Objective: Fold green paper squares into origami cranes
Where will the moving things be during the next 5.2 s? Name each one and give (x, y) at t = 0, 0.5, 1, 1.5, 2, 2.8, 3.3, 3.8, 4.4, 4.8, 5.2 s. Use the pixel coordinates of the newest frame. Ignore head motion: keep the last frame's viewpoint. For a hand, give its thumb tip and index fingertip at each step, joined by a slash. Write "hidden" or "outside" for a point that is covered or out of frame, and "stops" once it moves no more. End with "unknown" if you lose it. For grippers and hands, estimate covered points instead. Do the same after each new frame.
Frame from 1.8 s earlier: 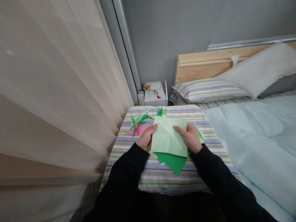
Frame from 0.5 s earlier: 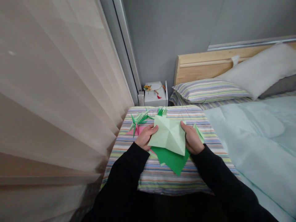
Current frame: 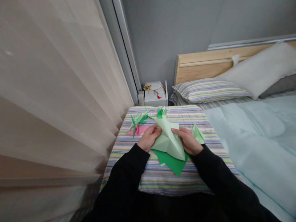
light green origami paper: (169, 139) (172, 132) (169, 138) (158, 140) (164, 132) (162, 128) (160, 137) (162, 130) (165, 106) (160, 114) (159, 115)
left hand: (164, 129)/(165, 125) (160, 125)/(163, 125) (159, 125)/(166, 128) (162, 122)/(165, 125) (172, 119)/(168, 127) (164, 117)/(164, 123) (168, 127)/(164, 132) (159, 114)/(163, 119) (167, 120)/(158, 114) (162, 118)/(164, 117) (161, 119)/(159, 118)
right hand: (170, 130)/(167, 130) (176, 126)/(176, 124) (168, 133)/(165, 133) (184, 119)/(175, 124) (167, 113)/(171, 116) (172, 114)/(172, 102) (169, 127)/(170, 125) (174, 116)/(176, 116) (174, 112)/(172, 112) (169, 118)/(167, 118) (167, 117)/(168, 120)

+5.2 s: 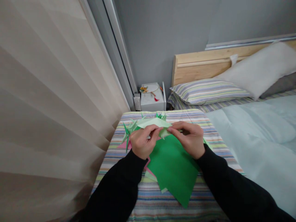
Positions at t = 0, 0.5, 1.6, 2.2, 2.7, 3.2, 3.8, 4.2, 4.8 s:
light green origami paper: (157, 125) (162, 132) (163, 158) (161, 155) (164, 155) (159, 155) (167, 136) (165, 135) (163, 134)
left hand: (161, 130)/(157, 129) (145, 130)/(150, 116) (173, 145)/(168, 142) (170, 144)/(168, 145) (174, 140)/(170, 147) unknown
right hand: (168, 129)/(170, 132) (172, 130)/(177, 131) (169, 140)/(174, 139) (169, 140)/(173, 140) (170, 139)/(175, 139) (170, 144)/(175, 143) (174, 126)/(181, 128) (173, 132)/(175, 129) (178, 127)/(179, 126)

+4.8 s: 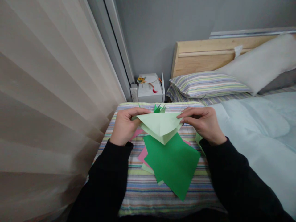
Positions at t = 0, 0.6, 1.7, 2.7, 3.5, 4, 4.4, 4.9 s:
light green origami paper: (161, 126) (159, 108) (153, 109) (157, 121) (157, 126) (155, 145) (162, 153) (163, 155)
left hand: (149, 117)/(151, 113) (152, 113)/(115, 89) (161, 122)/(139, 90) (146, 114)/(147, 117) (149, 117)/(157, 113) (155, 124)/(159, 127) (148, 160)/(162, 153) (161, 156)/(162, 155)
right hand: (178, 119)/(179, 118) (179, 112)/(180, 109) (175, 117)/(166, 115) (174, 119)/(168, 120) (168, 120)/(168, 119) (167, 142)/(170, 140) (177, 151)/(173, 151) (174, 150)/(174, 154)

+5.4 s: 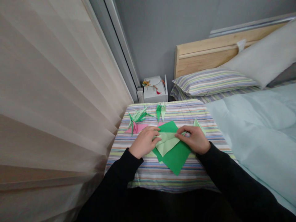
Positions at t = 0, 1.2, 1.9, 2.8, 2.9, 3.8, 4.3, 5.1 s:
light green origami paper: (166, 142) (172, 150) (164, 127) (162, 131) (162, 131) (162, 127) (165, 135) (164, 132)
left hand: (160, 138)/(159, 141) (175, 142)/(171, 144) (171, 121)/(167, 125) (167, 126)/(161, 129) (167, 126)/(161, 128) (168, 121)/(166, 119) (171, 124)/(168, 123) (169, 120)/(171, 118)
right hand: (175, 134)/(177, 136) (175, 135)/(179, 136) (171, 118)/(174, 118) (168, 124)/(172, 125) (168, 124)/(172, 125) (169, 118)/(173, 115) (169, 116)/(172, 116) (167, 118)/(173, 123)

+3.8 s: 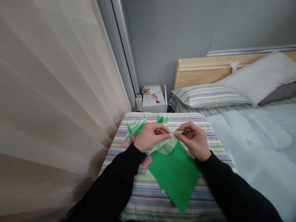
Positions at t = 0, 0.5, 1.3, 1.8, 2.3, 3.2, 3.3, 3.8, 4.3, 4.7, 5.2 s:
light green origami paper: (166, 144) (169, 154) (168, 151) (171, 156) (172, 155) (170, 154) (170, 153) (167, 148) (167, 150) (173, 158) (176, 158)
left hand: (173, 137)/(170, 135) (177, 141)/(173, 139) (174, 136)/(175, 134) (174, 139)/(177, 129) (175, 140)/(178, 131) (173, 138)/(176, 131) (173, 138)/(176, 134) (171, 134)/(172, 131) (172, 135)/(173, 132) (178, 138)/(175, 140) (178, 137)/(173, 136)
right hand: (175, 135)/(179, 131) (175, 132)/(177, 131) (173, 135)/(179, 139) (176, 131)/(177, 137) (175, 131)/(178, 136) (178, 129)/(178, 132) (178, 129)/(178, 133) (174, 133)/(176, 137) (173, 136)/(174, 138) (174, 137)/(177, 140) (172, 136)/(176, 140)

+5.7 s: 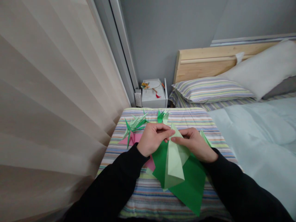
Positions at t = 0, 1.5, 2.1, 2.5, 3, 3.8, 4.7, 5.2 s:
light green origami paper: (175, 158) (172, 160) (171, 160) (171, 160) (172, 155) (171, 150) (173, 154) (169, 157)
left hand: (180, 133)/(173, 136) (177, 130)/(174, 135) (174, 127)/(171, 129) (174, 127)/(172, 129) (169, 122)/(168, 126) (176, 127)/(170, 131) (178, 134)/(174, 134) (179, 130)/(174, 133)
right hand: (170, 139)/(169, 142) (168, 141)/(170, 145) (168, 141)/(172, 146) (168, 141)/(170, 145) (174, 130)/(171, 142) (169, 137)/(172, 144) (172, 137)/(174, 142) (168, 138)/(173, 146)

